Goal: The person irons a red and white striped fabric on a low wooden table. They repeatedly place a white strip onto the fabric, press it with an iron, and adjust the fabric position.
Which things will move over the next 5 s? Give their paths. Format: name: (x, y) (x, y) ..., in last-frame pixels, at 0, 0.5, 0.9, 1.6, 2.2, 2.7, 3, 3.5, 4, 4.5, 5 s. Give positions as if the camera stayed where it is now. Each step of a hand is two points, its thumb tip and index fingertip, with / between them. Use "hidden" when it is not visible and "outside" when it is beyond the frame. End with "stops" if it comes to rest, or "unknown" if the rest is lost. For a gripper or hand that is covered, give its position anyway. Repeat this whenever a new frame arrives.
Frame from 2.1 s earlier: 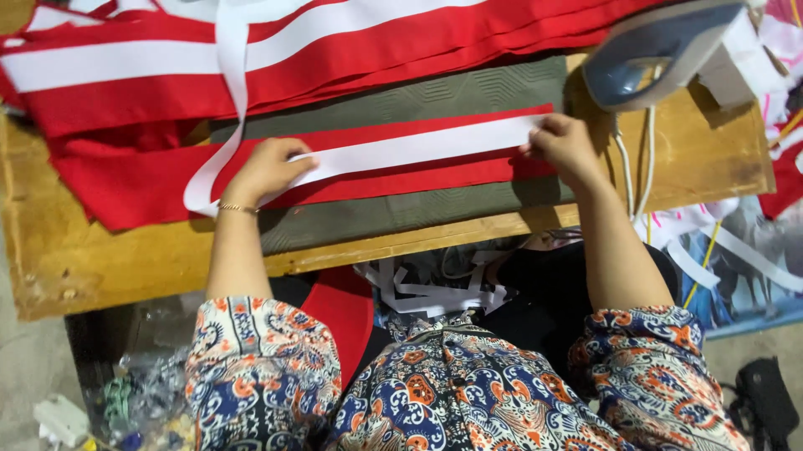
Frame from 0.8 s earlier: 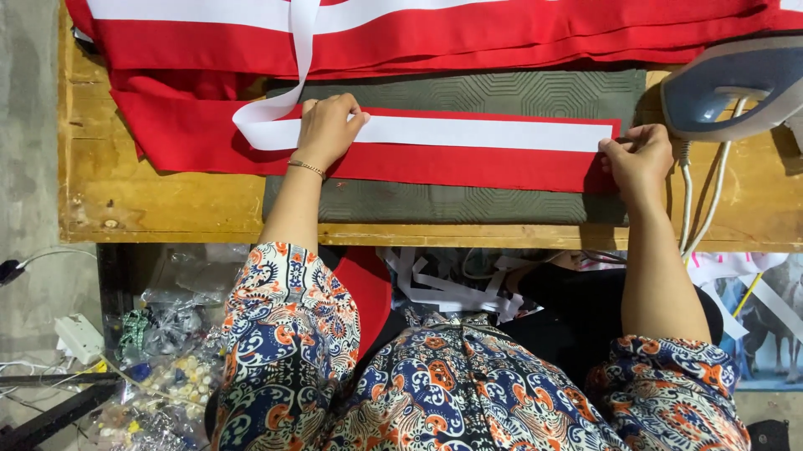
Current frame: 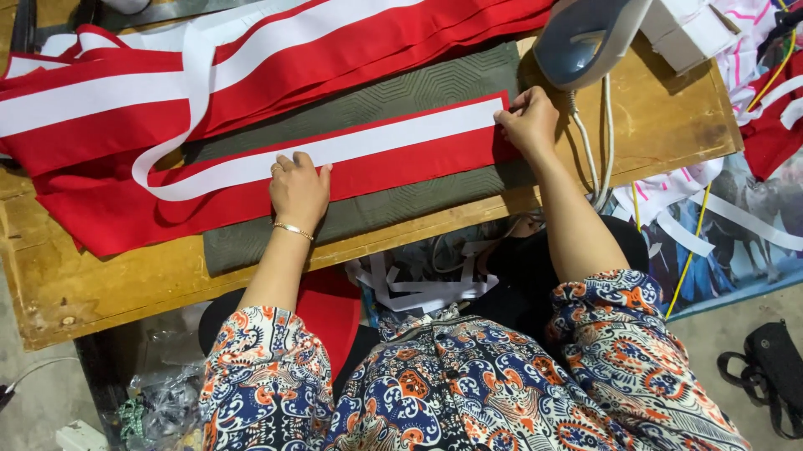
blue and white iron: (587, 38) (587, 38) (587, 38) (487, 32) (399, 136) (419, 113) (406, 138) (280, 172) (468, 117) (323, 157) (326, 149)
white strip: (326, 150) (315, 154) (313, 153) (282, 163) stops
left hand: (330, 169)/(297, 157) (435, 160)/(419, 132) (446, 165)/(437, 134) (445, 159)/(434, 128) (313, 152)/(272, 143) (287, 151)/(233, 155) (285, 158)/(233, 160) (263, 167)/(236, 171) (263, 169)/(243, 171) (271, 168)/(251, 166) (267, 163)/(253, 161)
right hand: (502, 115)/(516, 105) (496, 111)/(510, 104) (497, 108)/(511, 101) (530, 36)/(555, 13) (407, 126)/(442, 93) (414, 86)/(459, 78) (433, 125)/(472, 91) (293, 151)/(327, 122) (477, 102)/(529, 73) (339, 146)/(380, 111) (370, 144)/(338, 102)

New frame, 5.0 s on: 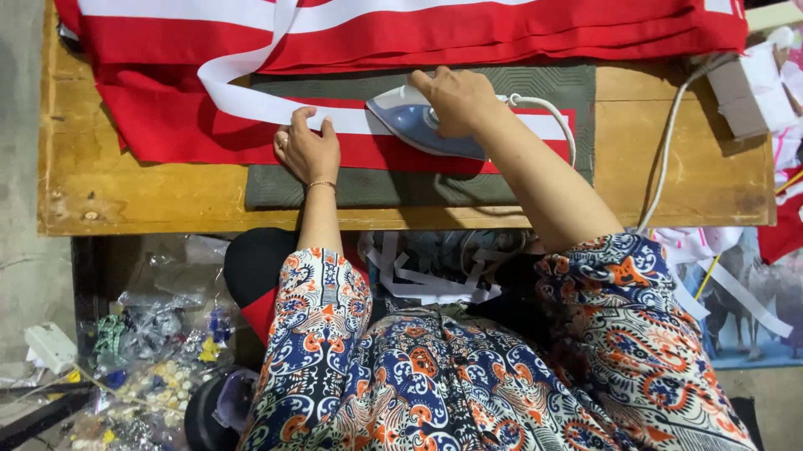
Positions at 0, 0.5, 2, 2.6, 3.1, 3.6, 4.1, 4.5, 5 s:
blue and white iron: (427, 120) (485, 134) (585, 130) (386, 114) (388, 129) (385, 119) (572, 133) (448, 130) (493, 129)
white strip: (354, 121) (354, 121) (363, 122) (329, 123) (318, 121) (324, 123) (362, 126) (357, 126) (365, 126)
left hand: (326, 121)/(314, 115) (327, 121)/(316, 115) (318, 124)/(318, 117) (313, 129)/(314, 118) (311, 129)/(302, 112) (309, 135)/(304, 114) (309, 133)/(304, 113) (308, 132)/(304, 114) (309, 124)/(303, 113)
right hand: (437, 131)/(420, 81) (472, 127)/(500, 103) (570, 128)/(617, 105) (364, 111)/(393, 84) (366, 120)/(398, 91) (362, 114)/(394, 90) (560, 130)/(603, 104) (428, 128)/(462, 102) (477, 126)/(514, 103)

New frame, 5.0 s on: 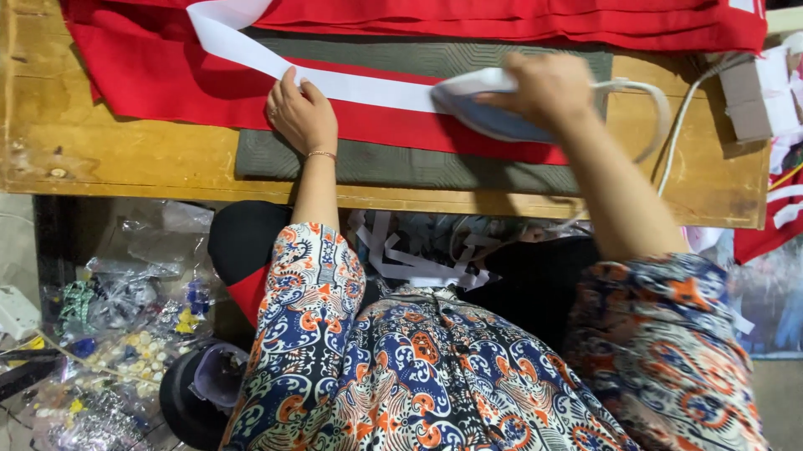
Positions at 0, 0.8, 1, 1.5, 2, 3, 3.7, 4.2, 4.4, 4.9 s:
blue and white iron: (496, 105) (383, 94) (430, 99) (569, 124) (554, 114) (420, 92) (539, 112) (377, 87) (431, 103) (559, 119)
white strip: (364, 89) (311, 81) (350, 88) (369, 92) (370, 91) (345, 84) (370, 88) (307, 81) (352, 89) (364, 91)
right hand: (480, 101)/(521, 80) (358, 87)/(392, 57) (409, 92)/(444, 70) (560, 116)/(608, 94) (543, 106)/(593, 88) (400, 89)/(439, 64) (526, 111)/(571, 88) (354, 78)/(387, 51) (414, 96)/(452, 73) (546, 115)/(589, 93)

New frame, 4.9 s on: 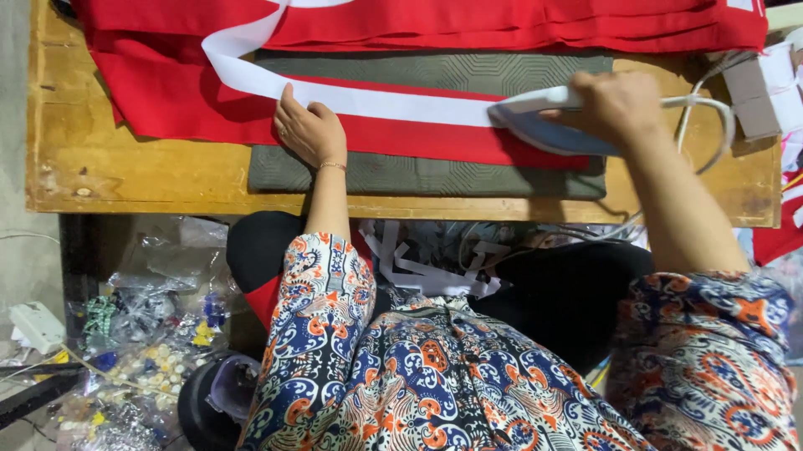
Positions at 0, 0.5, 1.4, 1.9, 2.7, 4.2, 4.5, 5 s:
blue and white iron: (556, 121) (371, 106) (459, 124) (457, 122) (438, 120) (387, 114) (428, 121) (584, 126)
white strip: (364, 103) (303, 93) (366, 107) (365, 107) (355, 108) (321, 103) (350, 108) (374, 110)
right hand: (542, 118)/(584, 94) (347, 101)/(375, 71) (433, 119)/(470, 97) (438, 116)/(473, 94) (419, 116)/(454, 84) (361, 105)/(395, 82) (401, 108)/(437, 88) (563, 115)/(616, 100)

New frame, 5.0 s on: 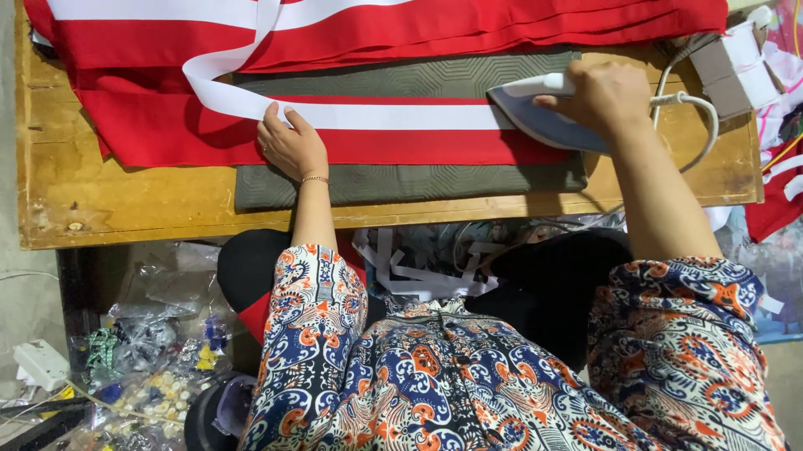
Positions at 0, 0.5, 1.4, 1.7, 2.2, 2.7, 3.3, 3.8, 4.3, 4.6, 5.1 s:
blue and white iron: (555, 113) (383, 108) (518, 120) (409, 125) (600, 92) (666, 57) (663, 65) stops
white strip: (351, 116) (319, 119) (347, 118) (337, 122) (352, 117) (353, 118) (354, 112) (351, 118) (352, 117) (385, 123) (408, 127)
red fabric strip: (349, 148) (349, 148) (349, 148) (349, 148) (349, 148) (349, 148) (349, 148) (345, 150) (345, 149) (371, 154) (392, 158)
left hand: (284, 111)/(276, 105) (286, 114)/(280, 107) (288, 112)/(283, 106) (290, 112)/(281, 106) (292, 111)/(279, 104) (288, 112)/(277, 106) (291, 109)/(278, 102) (289, 113)/(274, 109) (291, 113)/(274, 110) (298, 110)/(285, 106) (304, 114)/(293, 111)
right hand: (535, 104)/(583, 85) (364, 107)/(395, 80) (502, 117)/(545, 94) (390, 120)/(422, 93) (598, 62)/(634, 72) (644, 74)/(699, 55) (565, 91)/(564, 87) (525, 107)/(520, 99) (529, 108)/(521, 105) (577, 127)/(569, 120) (509, 135)/(506, 126)

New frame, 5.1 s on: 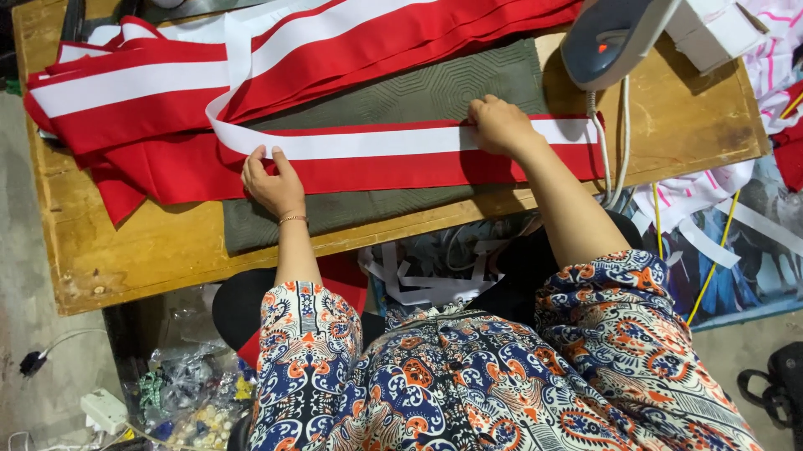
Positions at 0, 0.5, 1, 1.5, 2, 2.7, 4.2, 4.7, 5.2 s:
white strip: (376, 143) (420, 139) (423, 140) (427, 140) (453, 138) (489, 146) (507, 122) (485, 125) (468, 129)
red fabric strip: (374, 173) (415, 170) (418, 170) (422, 171) (442, 169) (467, 179) (492, 156) (479, 156) (457, 160)
left hand: (277, 150)/(265, 148) (308, 149)/(305, 150) (322, 149)/(297, 127) (304, 132)/(286, 118) (272, 139)/(260, 138) (156, 170)/(152, 156) (332, 93)/(310, 99) (298, 99)/(290, 90) (194, 163)/(175, 172)
right hand: (480, 132)/(477, 123) (532, 113)/(530, 111) (496, 125)/(493, 116) (490, 129)/(488, 113) (524, 115)/(517, 108) (544, 122)/(549, 123) (638, 137)/(641, 146) (513, 148)/(535, 134) (507, 146)/(531, 136)

